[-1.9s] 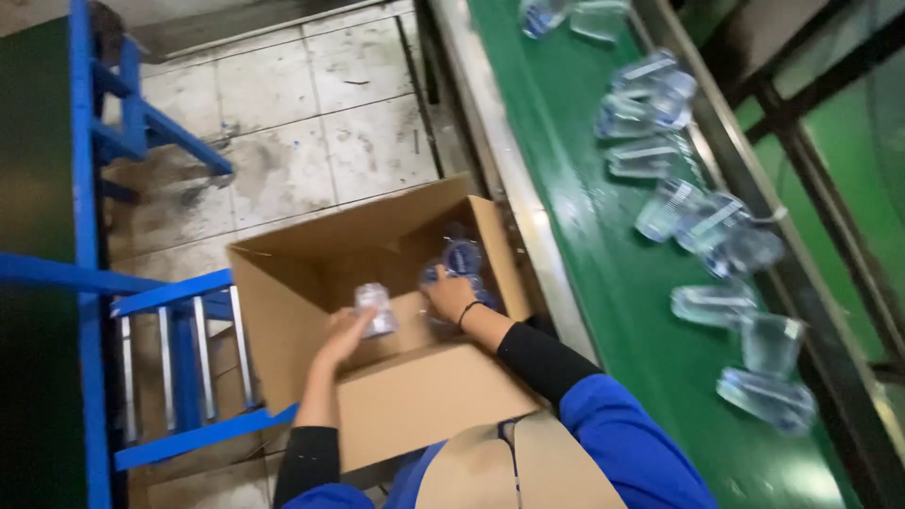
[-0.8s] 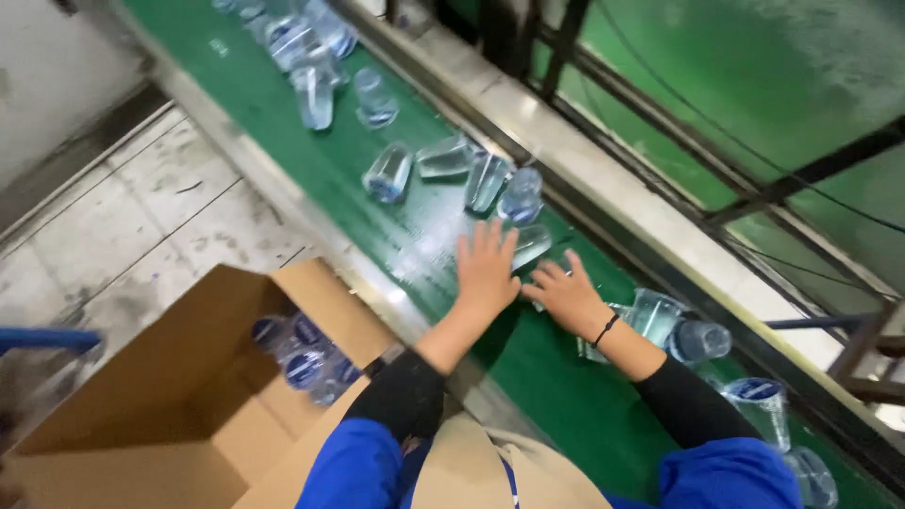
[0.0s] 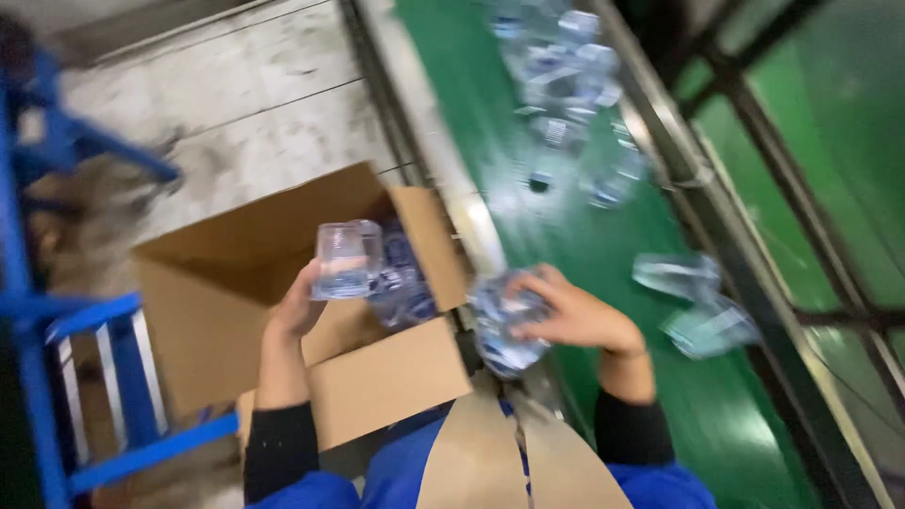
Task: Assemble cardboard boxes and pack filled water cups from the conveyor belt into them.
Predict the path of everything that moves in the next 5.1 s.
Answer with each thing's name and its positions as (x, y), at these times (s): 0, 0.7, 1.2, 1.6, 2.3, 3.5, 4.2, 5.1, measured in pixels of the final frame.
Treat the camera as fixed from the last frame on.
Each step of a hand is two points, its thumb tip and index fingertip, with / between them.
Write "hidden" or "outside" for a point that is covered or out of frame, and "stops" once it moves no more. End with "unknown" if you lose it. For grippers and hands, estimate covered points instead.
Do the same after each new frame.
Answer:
bunch of clear water cups: (348, 260) (322, 331) (355, 316) (374, 324) hidden hidden hidden hidden
bunch of clear water cups: (506, 322) (357, 287) hidden hidden hidden hidden hidden hidden
bunch of clear water cups: hidden (533, 96) (533, 96) (623, 218) (228, 313) hidden hidden hidden
bunch of clear water cups: hidden (588, 177) (588, 177) (690, 315) (284, 278) hidden hidden hidden
bunch of clear water cups: hidden hidden hidden hidden hidden (606, 234) (467, 361) (288, 337)
bunch of clear water cups: hidden hidden hidden hidden hidden (679, 316) (466, 234) (266, 292)
left hand: (323, 257)/(357, 251) (335, 321)/(320, 319) (408, 276)/(397, 302) (652, 259)/(632, 221) (176, 328)/(216, 300) (630, 280)/(606, 244) (460, 363)/(483, 366) (290, 321)/(283, 327)
right hand: (513, 336)/(509, 298) (337, 308)/(326, 278) (446, 269)/(454, 263) (674, 293)/(715, 292) (293, 305)/(280, 292) (667, 305)/(688, 245) (458, 259)/(459, 215) (246, 289)/(246, 280)

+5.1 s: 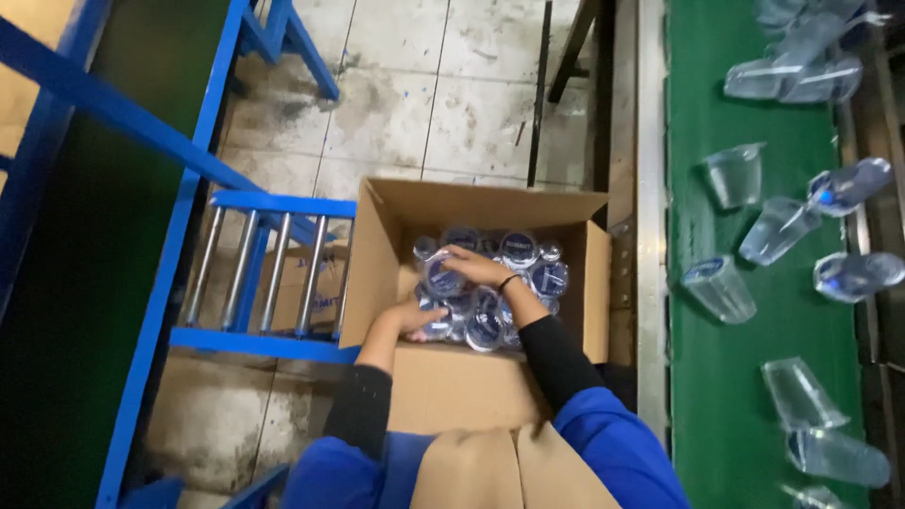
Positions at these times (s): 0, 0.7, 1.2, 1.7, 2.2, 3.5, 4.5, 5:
bunch of clear water cups: (436, 320) (445, 278) hidden hidden hidden hidden hidden hidden
bunch of clear water cups: hidden (801, 360) (801, 482) outside (435, 402) hidden hidden hidden
bunch of clear water cups: hidden hidden outside outside (443, 315) hidden hidden hidden
bunch of clear water cups: hidden hidden hidden hidden hidden (799, 408) (491, 354) (527, 288)
bunch of clear water cups: hidden hidden hidden hidden hidden outside (556, 261) (576, 252)
left hand: (450, 309)/(429, 305) (495, 274)/(466, 239) (762, 441)/(782, 453) outside/(730, 505) (436, 383)/(446, 380) (735, 413)/(797, 424) (464, 328)/(504, 330) (559, 299)/(513, 256)
right hand: (436, 265)/(430, 253) (767, 498)/(811, 457) outside outside (439, 314)/(446, 280) (829, 456)/(887, 479) (544, 281)/(544, 270) (568, 264)/(580, 233)

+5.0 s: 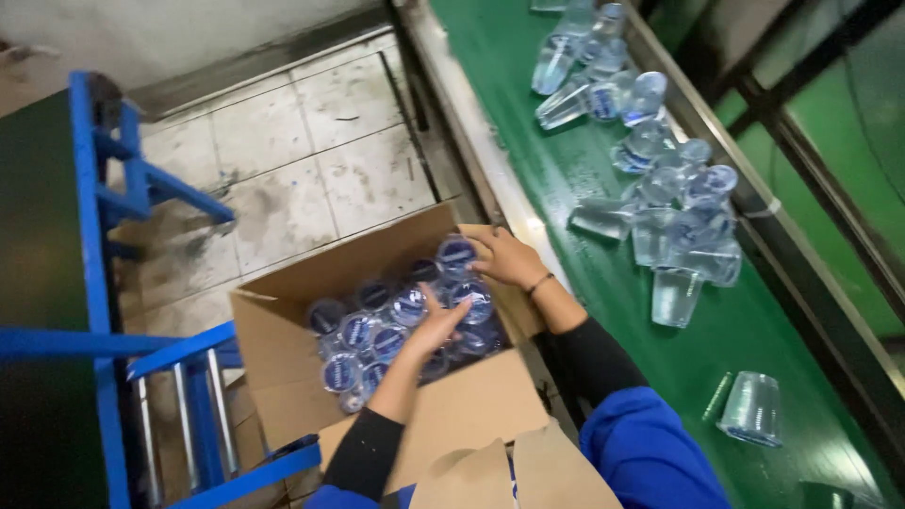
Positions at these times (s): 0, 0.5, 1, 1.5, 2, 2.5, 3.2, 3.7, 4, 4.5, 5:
bunch of clear water cups: (457, 256) (491, 251) hidden hidden hidden hidden hidden hidden hidden hidden hidden
bunch of clear water cups: hidden (695, 250) (713, 292) (402, 381) (455, 345) hidden hidden hidden hidden hidden hidden
bunch of clear water cups: hidden (742, 234) (827, 268) (445, 251) (435, 270) hidden hidden hidden hidden hidden hidden
bunch of clear water cups: hidden hidden hidden hidden hidden (692, 212) (679, 240) (373, 403) (365, 310) hidden hidden
bunch of clear water cups: hidden hidden hidden hidden hidden (819, 340) (874, 354) (417, 314) hidden hidden hidden
bunch of clear water cups: hidden hidden hidden hidden hidden hidden hidden hidden hidden (741, 306) (854, 467)
left hand: (473, 300)/(423, 282) (767, 282)/(724, 241) (721, 301)/(709, 277) (387, 368)/(420, 360) (464, 325)/(450, 344) (571, 270)/(561, 255) (673, 245)/(668, 240) (353, 390)/(393, 379) (320, 307)/(373, 303) (547, 299)/(534, 270) (735, 406)/(774, 380)
right hand: (465, 267)/(464, 236) (747, 258)/(747, 197) (837, 289)/(811, 226) (430, 291)/(410, 269) (433, 286)/(429, 272) (736, 332)/(771, 320) (876, 393)/outside (411, 358)/(405, 327) (361, 308)/(361, 271) (685, 333)/(707, 311) (836, 461)/(854, 432)

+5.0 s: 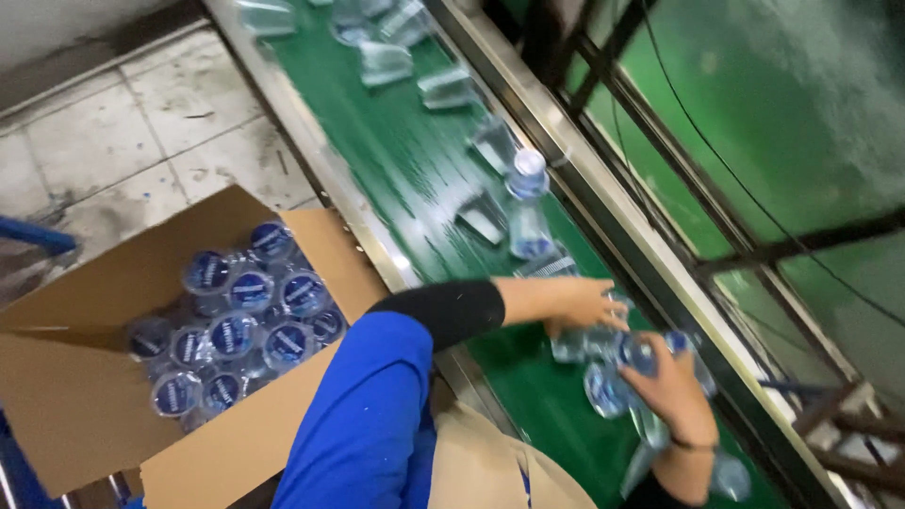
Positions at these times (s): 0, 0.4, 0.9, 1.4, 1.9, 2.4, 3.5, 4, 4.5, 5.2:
bunch of clear water cups: (587, 332) (363, 400) (150, 474) (216, 394) hidden hidden hidden hidden hidden hidden
bunch of clear water cups: (633, 370) (420, 302) (155, 345) (161, 335) hidden hidden hidden hidden hidden hidden
bunch of clear water cups: hidden hidden hidden hidden hidden (468, 237) (69, 414) (128, 398) hidden hidden
bunch of clear water cups: hidden hidden hidden hidden (523, 256) (580, 282) hidden hidden hidden hidden
bunch of clear water cups: hidden hidden hidden hidden hidden hidden hidden hidden (424, 203) (283, 395)
bunch of clear water cups: hidden hidden hidden hidden hidden hidden hidden hidden (515, 248) (263, 328)
left hand: (552, 340)/(583, 310) (378, 399)/(391, 387) (127, 481)/(146, 451) (203, 377)/(190, 382) (404, 318)/(385, 279) (470, 260)/(482, 250) (7, 453)/(100, 412) (163, 387)/(73, 382) (415, 187)/(395, 219) (277, 389)/(299, 353)
right hand: (619, 369)/(634, 341) (425, 332)/(422, 289) (165, 387)/(135, 335) (125, 345)/(140, 315) (497, 265)/(519, 241) (569, 270)/(575, 247) (55, 425)/(24, 403) (302, 244)/(320, 238) (499, 266)/(524, 220) (285, 350)/(273, 311)

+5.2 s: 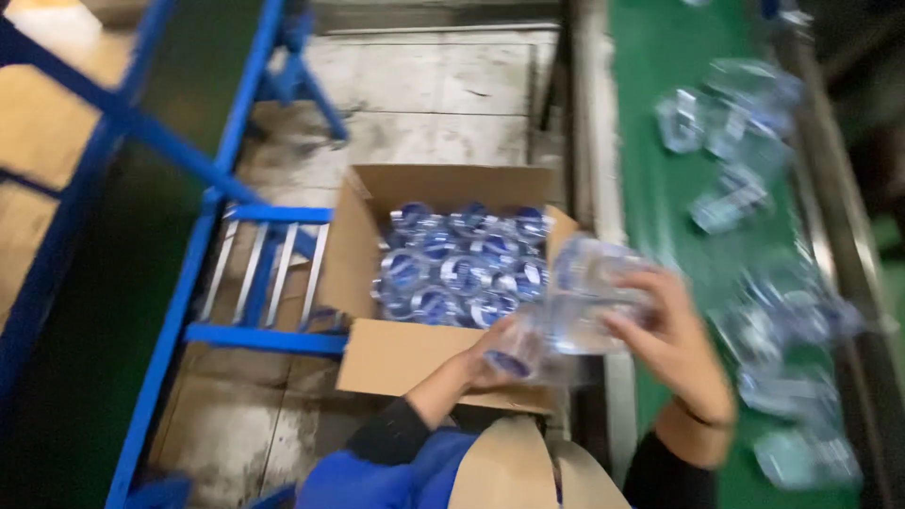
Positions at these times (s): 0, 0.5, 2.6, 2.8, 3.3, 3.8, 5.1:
brown Summit cardboard box: (452, 283) (452, 283) (287, 263) (137, 228) (32, 272) stops
bunch of clear water cups: (518, 348) (351, 338) hidden hidden hidden hidden hidden
bunch of clear water cups: (597, 294) (349, 256) hidden hidden hidden hidden hidden
left hand: (523, 341)/(544, 324) (331, 330)/(373, 328) (172, 286)/(171, 287) (83, 237)/(51, 215) (147, 348)/(155, 332) (193, 350)/(211, 334) outside
right hand: (604, 322)/(615, 287) (338, 303)/(346, 247) unknown

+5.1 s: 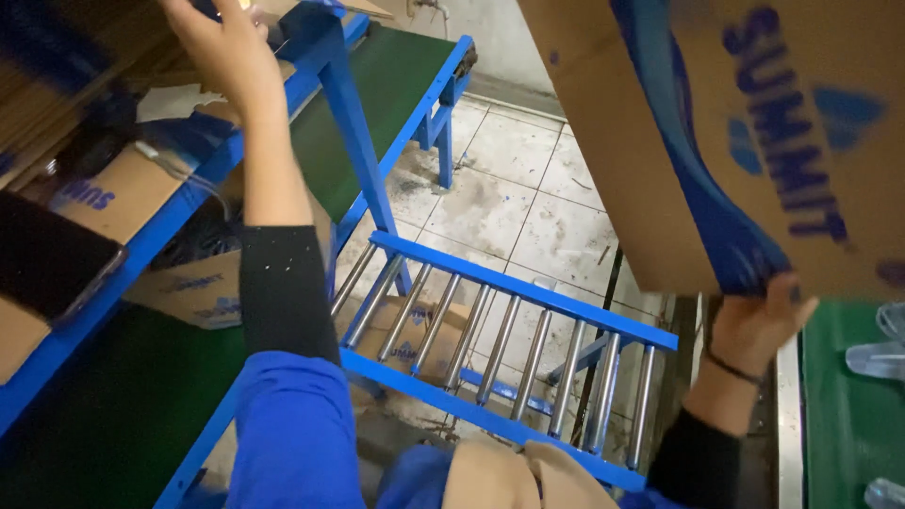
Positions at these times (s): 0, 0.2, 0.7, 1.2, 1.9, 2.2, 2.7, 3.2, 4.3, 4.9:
brown Summit cardboard box: (735, 141) (756, 181) (570, 313) (591, 404) (597, 361) (598, 385) (570, 366) (516, 375) (558, 379) (555, 354)
left hand: outside (255, 26)/(192, 12) (397, 282)/(450, 236) (536, 388)/(570, 399) (549, 323)/(559, 296) (541, 370)/(525, 319) (505, 318)/(474, 286) (425, 301)/(413, 286) (499, 297)/(491, 262) (536, 433)/(530, 413)
right hand: (774, 291)/(793, 264) (847, 342)/(859, 307) (828, 383)/(764, 386) (727, 353)/(723, 318) (708, 501)/(683, 420) (696, 320)/(680, 286) (676, 338)/(707, 317) (668, 372)/(661, 342) outside (679, 412)/(702, 404)

